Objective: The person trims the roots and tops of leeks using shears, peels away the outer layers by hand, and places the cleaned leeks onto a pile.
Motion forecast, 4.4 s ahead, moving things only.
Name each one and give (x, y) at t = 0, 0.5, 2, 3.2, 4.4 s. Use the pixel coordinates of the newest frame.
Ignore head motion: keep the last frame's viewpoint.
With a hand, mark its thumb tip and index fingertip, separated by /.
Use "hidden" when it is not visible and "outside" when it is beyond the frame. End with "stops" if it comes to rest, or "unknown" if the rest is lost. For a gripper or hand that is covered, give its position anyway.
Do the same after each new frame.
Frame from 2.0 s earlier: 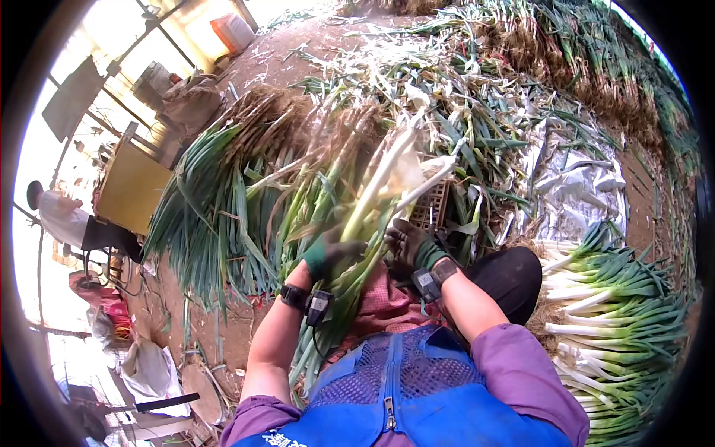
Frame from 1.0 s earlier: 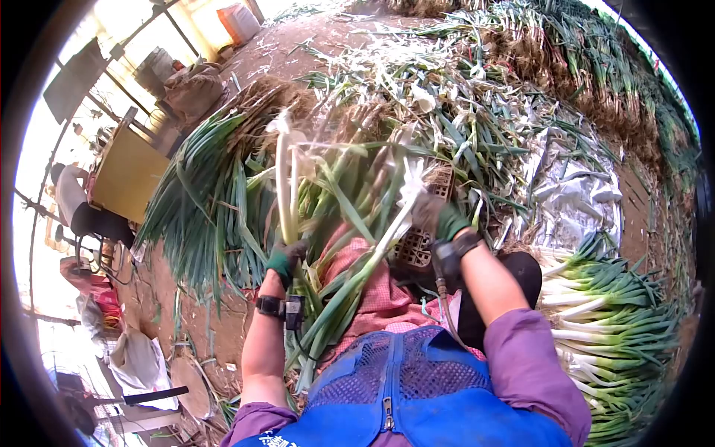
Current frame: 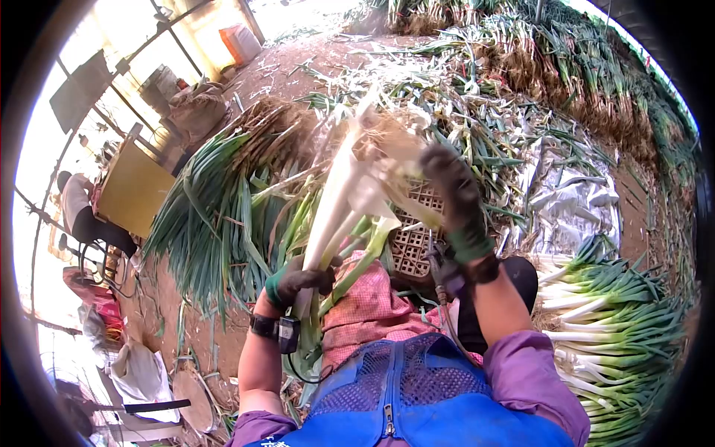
bunch of peeled leeks: (318, 253) (334, 256) (328, 273) (375, 274) (350, 292)
torn outer leek skins: (393, 190) (396, 204) (464, 177) (442, 179) (512, 185)
left hand: (326, 280)/(341, 262) (344, 283)/(350, 271) (344, 299)/(337, 285) (384, 302)/(379, 282) (365, 314)/(357, 304)
right hand: (428, 177)/(421, 159) (378, 232)/(376, 191) (450, 168)/(445, 162) (444, 184)/(451, 174) (501, 174)/(502, 172)

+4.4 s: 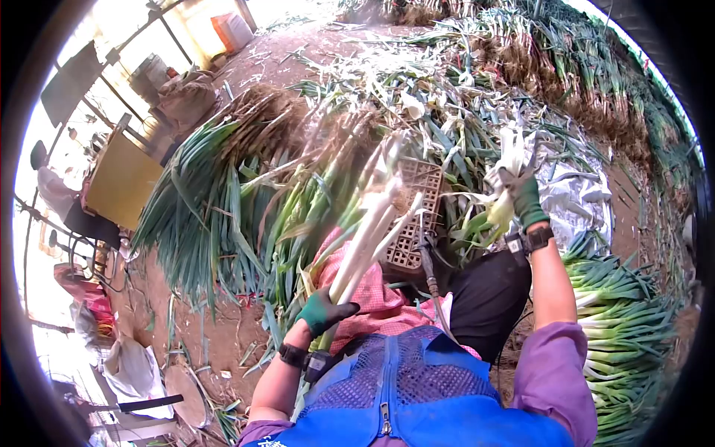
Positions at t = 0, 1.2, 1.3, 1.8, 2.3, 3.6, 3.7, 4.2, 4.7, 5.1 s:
bunch of peeled leeks: (342, 285) (219, 256) (187, 251) (123, 266) (367, 296) (475, 240) (549, 224) (592, 337) (586, 313) (590, 314)
torn outer leek skins: (508, 179) (559, 284) (552, 314) (428, 77) hidden hidden hidden hidden hidden hidden
left hand: (358, 308)/(349, 297) (226, 252)/(223, 238) (191, 246)/(188, 229) (108, 248)/(117, 222) (367, 316)/(360, 294) (445, 168)/(473, 184) (526, 149)/(549, 169) (438, 253)/(441, 251) (387, 254)/(380, 259) (390, 256)/(379, 259)
right hand: (498, 168)/(499, 165) (558, 278)/(571, 273) (550, 311)/(561, 301) (446, 64)/(446, 38) (392, 298)/(369, 266) (502, 326)/(510, 300) (546, 327)/(555, 302) (594, 337)/(590, 340) (581, 303)/(575, 313) (593, 309)/(588, 322)

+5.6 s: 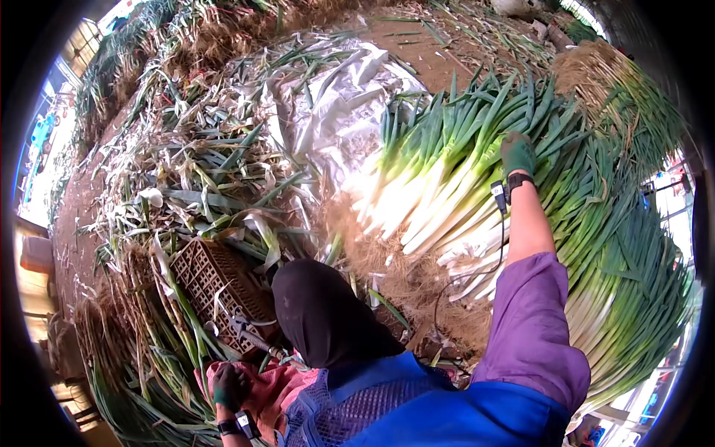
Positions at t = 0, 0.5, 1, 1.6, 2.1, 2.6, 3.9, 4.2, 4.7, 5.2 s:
bunch of peeled leeks: (471, 188) (474, 186) (453, 192) stops
metal air gun with hose: (250, 334) (250, 334) (250, 334) (242, 331) (240, 326) (240, 328) (276, 400) (273, 399) (242, 357) (257, 377)
single leek: hidden hidden hidden (190, 342) (190, 347) (211, 335) (243, 357) (240, 364) (240, 366) (237, 370)
left hand: (229, 363)/(227, 373) (233, 361)/(233, 362) (207, 363)/(207, 362) (199, 357)/(191, 357) (195, 362)/(191, 361) (214, 352)/(211, 347) (247, 372)/(253, 368) (242, 378)/(245, 375) (237, 378)/(247, 380) (233, 384)/(240, 381)
right hand: (505, 140)/(510, 136) (514, 130)/(518, 126) (411, 110)/(412, 97) (251, 351)/(241, 314) (249, 343)/(237, 308) (255, 346)/(239, 310) (298, 419)/(281, 393) (294, 417)/(276, 386) (253, 375)/(246, 353) (269, 396)/(263, 373)

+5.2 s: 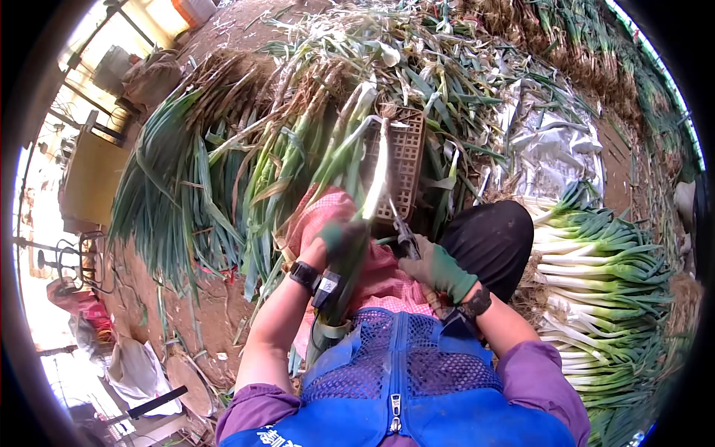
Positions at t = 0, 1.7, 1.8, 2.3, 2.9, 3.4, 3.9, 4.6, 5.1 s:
metal air gun with hose: (407, 238) (405, 208) (404, 194) (405, 204) (401, 225) (412, 215) (406, 253) (405, 233) (407, 222)
single leek: (363, 219) (364, 243) (366, 243) (367, 243) (366, 227) stops
single leek: (330, 168) (330, 168) (330, 168) (330, 168) (327, 168) (311, 167) (362, 213) (366, 216) (366, 219)
left hand: (363, 223)/(363, 229) (360, 253)/(363, 253) (363, 248)/(362, 256) (350, 232)/(345, 234) (326, 180)/(318, 174) (318, 171)/(319, 170) (378, 226)/(373, 219) (376, 230)/(363, 205) (375, 235)/(364, 213)
right hand: (401, 261)/(408, 241) (399, 225)/(406, 208) (398, 213)/(409, 193) (398, 224)/(418, 199) (396, 246)/(416, 216) (401, 230)/(407, 228) (408, 289)/(411, 261) (405, 265)/(410, 242) (403, 250)/(411, 227)

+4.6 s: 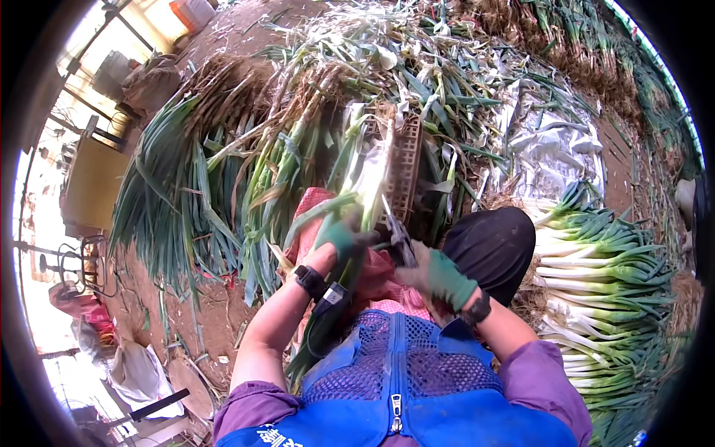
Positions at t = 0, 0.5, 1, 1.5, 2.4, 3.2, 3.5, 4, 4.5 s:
metal air gun with hose: (400, 239) (402, 228) (404, 198) (402, 183) (406, 231) (403, 231) (401, 231) (403, 232) (406, 229)
single leek: (363, 221) (362, 224) (356, 240) (356, 235) (343, 222) stops
single leek: hidden (289, 168) (289, 168) (289, 168) (289, 168) (307, 164) (319, 162) (227, 150) hidden
left hand: (372, 236)/(359, 211) (370, 241)/(360, 218) (372, 257)/(363, 237) (366, 249)/(363, 236) (298, 163)/(282, 152) (321, 162)/(307, 150) (325, 163)/(315, 147) (237, 134)/(237, 125) unknown
right hand: (400, 271)/(405, 248) (397, 257)/(406, 233) (399, 214)/(411, 202) (395, 199)/(410, 189) (401, 259)/(414, 236) stops

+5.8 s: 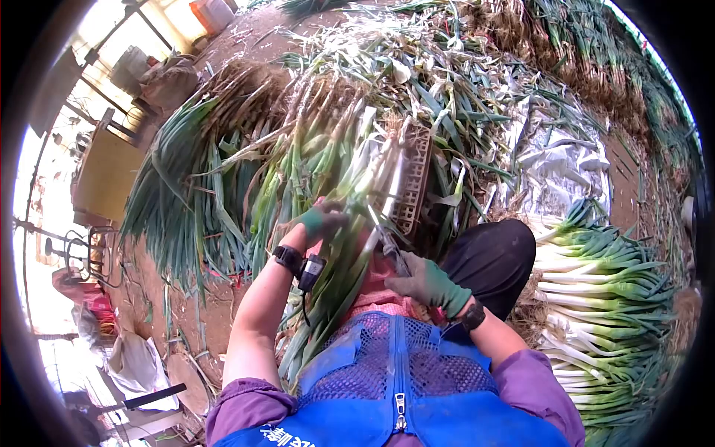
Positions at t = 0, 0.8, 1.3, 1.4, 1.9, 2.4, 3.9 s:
metal air gun with hose: (392, 250) (391, 237) (386, 214) (396, 207) (408, 200) (401, 188) (343, 206)
single leek: (344, 218) (343, 218) (347, 216) (347, 213) (356, 218) (355, 220) (336, 190)
left hand: (348, 219)/(347, 213) (346, 219)/(336, 215) (354, 221)/(344, 214) (355, 215)/(348, 206) (368, 235)/(358, 223) (373, 241)/(359, 217) (245, 152)/(245, 152)
right hand: (388, 283)/(394, 262) (383, 271)/(392, 252) (384, 233)/(393, 226) (387, 229)/(397, 225) (398, 216)/(404, 214) (394, 198)/(405, 196) (348, 214)/(353, 224)

